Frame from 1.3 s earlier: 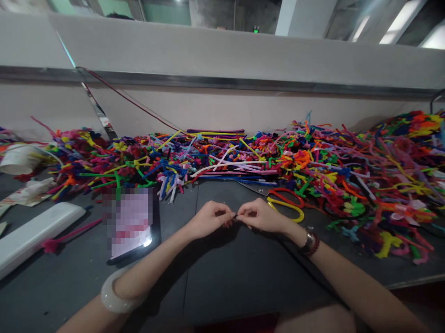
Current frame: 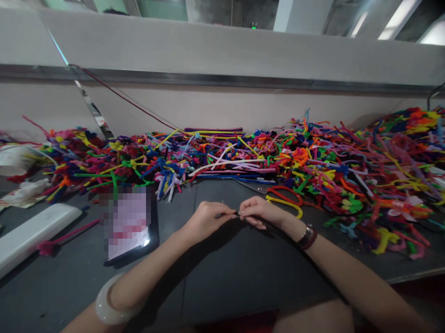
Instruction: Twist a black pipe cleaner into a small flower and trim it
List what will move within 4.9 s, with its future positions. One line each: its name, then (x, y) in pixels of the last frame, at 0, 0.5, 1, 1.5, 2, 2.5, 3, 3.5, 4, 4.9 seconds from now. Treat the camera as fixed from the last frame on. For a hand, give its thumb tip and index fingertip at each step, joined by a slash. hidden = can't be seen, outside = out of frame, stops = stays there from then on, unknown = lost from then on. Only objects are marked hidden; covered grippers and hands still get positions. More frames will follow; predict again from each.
black pipe cleaner: (292, 245) (293, 248) (292, 250) (288, 239) (271, 170) (304, 217) (290, 187) (284, 176) (291, 190) (281, 180)
left hand: (235, 216)/(238, 217) (236, 211)/(237, 217) (235, 209)/(235, 218) (230, 201)/(231, 211) (231, 204)/(232, 213) (231, 201)/(235, 204) (234, 208)/(235, 216) (236, 211)/(239, 212) (236, 210)/(236, 216) (235, 209)/(235, 209)
right hand: (240, 215)/(243, 219) (240, 212)/(240, 218) (237, 215)/(237, 217) (239, 204)/(234, 203) (240, 202)/(234, 203) (237, 204)/(233, 203) (237, 207)/(234, 208) (238, 202)/(237, 204) stops

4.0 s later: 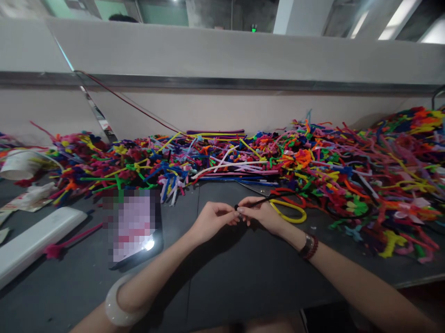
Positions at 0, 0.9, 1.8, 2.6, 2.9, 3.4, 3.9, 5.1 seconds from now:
black pipe cleaner: (296, 192) (284, 183) (283, 183) (283, 184) (291, 186) (299, 191) (303, 208) (303, 214)
left hand: (240, 213)/(240, 219) (239, 212)/(239, 211) (238, 210)/(236, 213) (238, 206)/(234, 217) (237, 204)/(234, 217) (239, 206)/(238, 213) (238, 209)/(237, 217) (243, 221)/(239, 229)
right hand: (240, 210)/(238, 209) (240, 208)/(242, 209) (238, 217)/(240, 220) (238, 212)/(245, 219) (239, 210)/(247, 217) (242, 204)/(240, 208) (242, 208)/(240, 209) (249, 209)/(252, 217)

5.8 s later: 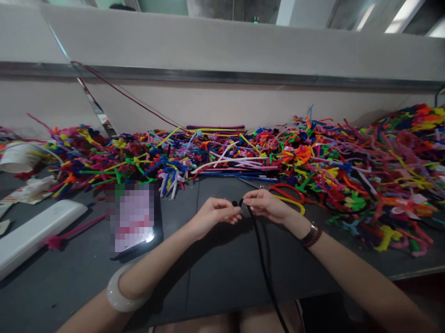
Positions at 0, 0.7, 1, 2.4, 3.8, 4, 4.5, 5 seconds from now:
black pipe cleaner: (263, 264) (233, 266) (232, 266) (197, 259) (177, 226) (173, 244) (181, 241) (191, 263)
left hand: (241, 209)/(240, 216) (240, 207)/(242, 213) (240, 207)/(242, 213) (235, 217)/(240, 219) (235, 217)/(234, 225) (235, 215)/(234, 223) (238, 214)/(237, 224) (238, 207)/(236, 216)
right hand: (244, 203)/(244, 203) (242, 201)/(243, 201) (241, 201)/(242, 200) (241, 212)/(242, 217) (241, 217)/(236, 220) (242, 215)/(237, 217) (237, 210)/(240, 213) (240, 205)/(241, 207)

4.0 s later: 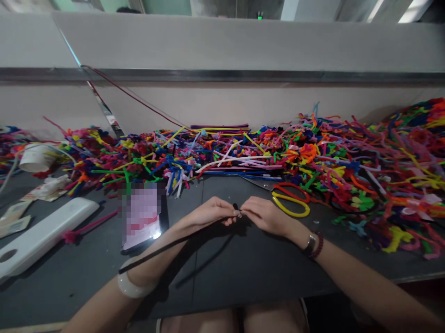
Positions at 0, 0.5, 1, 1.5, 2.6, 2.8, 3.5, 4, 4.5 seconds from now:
black pipe cleaner: (179, 240) (187, 238) (197, 259) (220, 266) (283, 244) (280, 245) (289, 239) (294, 205) (286, 206)
left hand: (239, 214)/(238, 221) (242, 213)/(241, 223) (242, 206)/(240, 214) (240, 203)/(241, 207) (240, 205)/(240, 205) (239, 204)/(239, 207) (238, 200)/(239, 205) (232, 192)/(236, 198) (240, 205)/(243, 204)
right hand: (246, 214)/(241, 215) (241, 208)/(244, 211) (244, 204)/(244, 206) (244, 202)/(246, 204) (240, 207)/(242, 211) (240, 211)/(240, 214) (245, 199)/(241, 203) (248, 197)/(243, 194) (245, 202)/(240, 199)

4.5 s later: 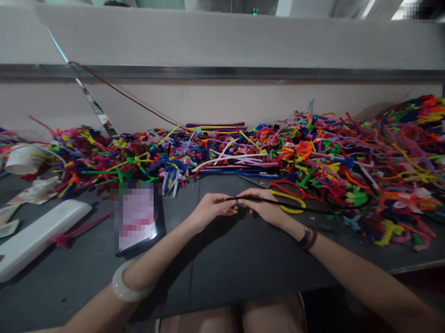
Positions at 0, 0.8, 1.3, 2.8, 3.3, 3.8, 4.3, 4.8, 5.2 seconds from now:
black pipe cleaner: (282, 203) (273, 174) (288, 190) (278, 237) (252, 260) (238, 266) (230, 267) (228, 270) (243, 266)
left hand: (236, 203)/(239, 202) (236, 202)/(238, 203) (237, 205)/(239, 210) (235, 200)/(235, 201) (237, 203)/(236, 203) (240, 207)/(241, 205) (240, 210)/(243, 212) (237, 214)/(238, 219) (238, 210)/(235, 216)
right hand: (242, 200)/(237, 197) (243, 195)/(241, 195) (240, 203)/(240, 204) (243, 199)/(241, 200) (240, 204)/(241, 203) (244, 203)/(243, 210) (248, 209)/(248, 213) (243, 214)/(244, 217) (241, 211)/(239, 212)

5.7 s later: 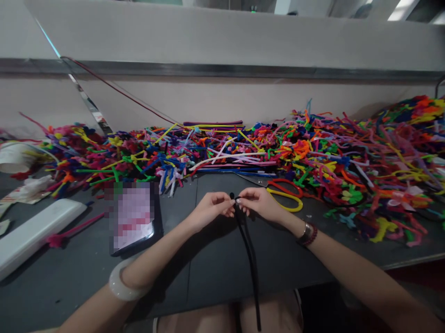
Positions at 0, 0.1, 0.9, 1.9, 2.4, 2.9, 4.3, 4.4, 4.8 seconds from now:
black pipe cleaner: (250, 259) (255, 256) (258, 256) (268, 170) (256, 165) (237, 158) (263, 166) (262, 166) (264, 169)
left hand: (238, 202)/(233, 208) (237, 202)/(233, 209) (233, 200)/(235, 197) (235, 203)/(234, 205) (234, 200)/(233, 202) (236, 203)/(236, 207) (236, 202)/(238, 207) (236, 203)/(238, 207) (237, 204)/(238, 212)
right hand: (238, 201)/(238, 202) (238, 201)/(238, 203) (240, 200)/(239, 205) (238, 199)/(237, 202) (237, 205)/(237, 207) (237, 202)/(240, 204) (239, 203)/(241, 205) (239, 205)/(243, 207) (238, 206)/(244, 210)

